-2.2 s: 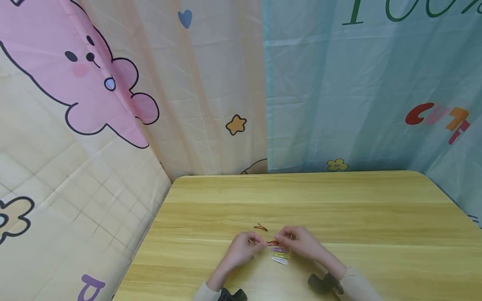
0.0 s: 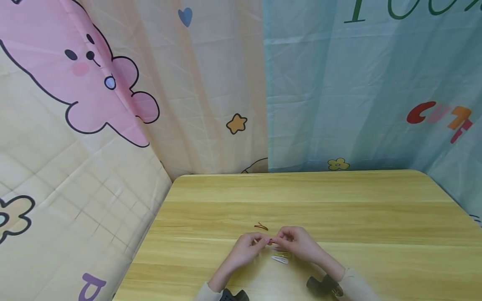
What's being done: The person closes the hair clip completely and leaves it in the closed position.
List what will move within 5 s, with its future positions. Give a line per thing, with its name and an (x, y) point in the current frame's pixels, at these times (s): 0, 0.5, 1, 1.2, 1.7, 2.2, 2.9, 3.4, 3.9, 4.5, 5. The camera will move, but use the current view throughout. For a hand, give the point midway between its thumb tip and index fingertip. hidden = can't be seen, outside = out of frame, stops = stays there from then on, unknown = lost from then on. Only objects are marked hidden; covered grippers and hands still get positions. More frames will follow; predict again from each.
red snap hair clip: (271, 242) (271, 240) (271, 238) (271, 238) (271, 238) (271, 238) (272, 238) (272, 237) (272, 237) (276, 232) (279, 232)
left hand: (269, 243) (268, 242) (266, 241) (267, 241) (267, 241) (267, 242) (267, 241) (267, 241) (266, 240) (259, 233) (255, 231)
right hand: (274, 245) (273, 245) (273, 245) (274, 244) (275, 242) (276, 243) (276, 242) (276, 241) (275, 240) (280, 236) (284, 235)

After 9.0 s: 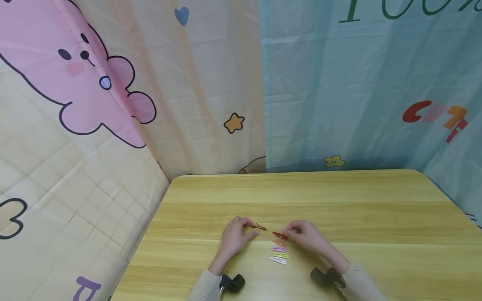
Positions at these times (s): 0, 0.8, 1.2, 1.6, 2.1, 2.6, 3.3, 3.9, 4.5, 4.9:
dark red snap hair clip: (259, 227) (259, 227) (260, 228) (261, 229) (267, 232) (271, 234) stops
left hand: (255, 231) (254, 233) (254, 233) (254, 234) (260, 237) (263, 240) (265, 240) (265, 234) (267, 236) (267, 238)
right hand: (283, 236) (282, 238) (281, 238) (281, 238) (278, 239) (275, 242) (274, 241) (274, 238) stops

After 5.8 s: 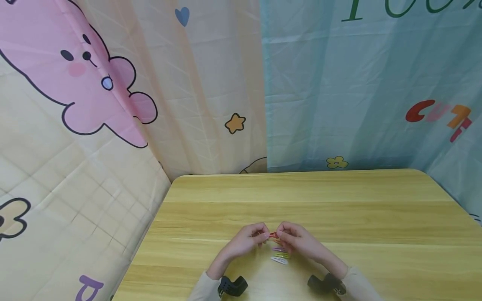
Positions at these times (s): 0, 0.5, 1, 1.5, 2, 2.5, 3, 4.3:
dark red snap hair clip: (273, 235) (273, 233) (274, 233) (273, 234) (273, 234) (272, 234) (273, 234) (281, 228)
right hand: (276, 238) (278, 237) (278, 237) (277, 238) (276, 237) (275, 237) (275, 236) (286, 229)

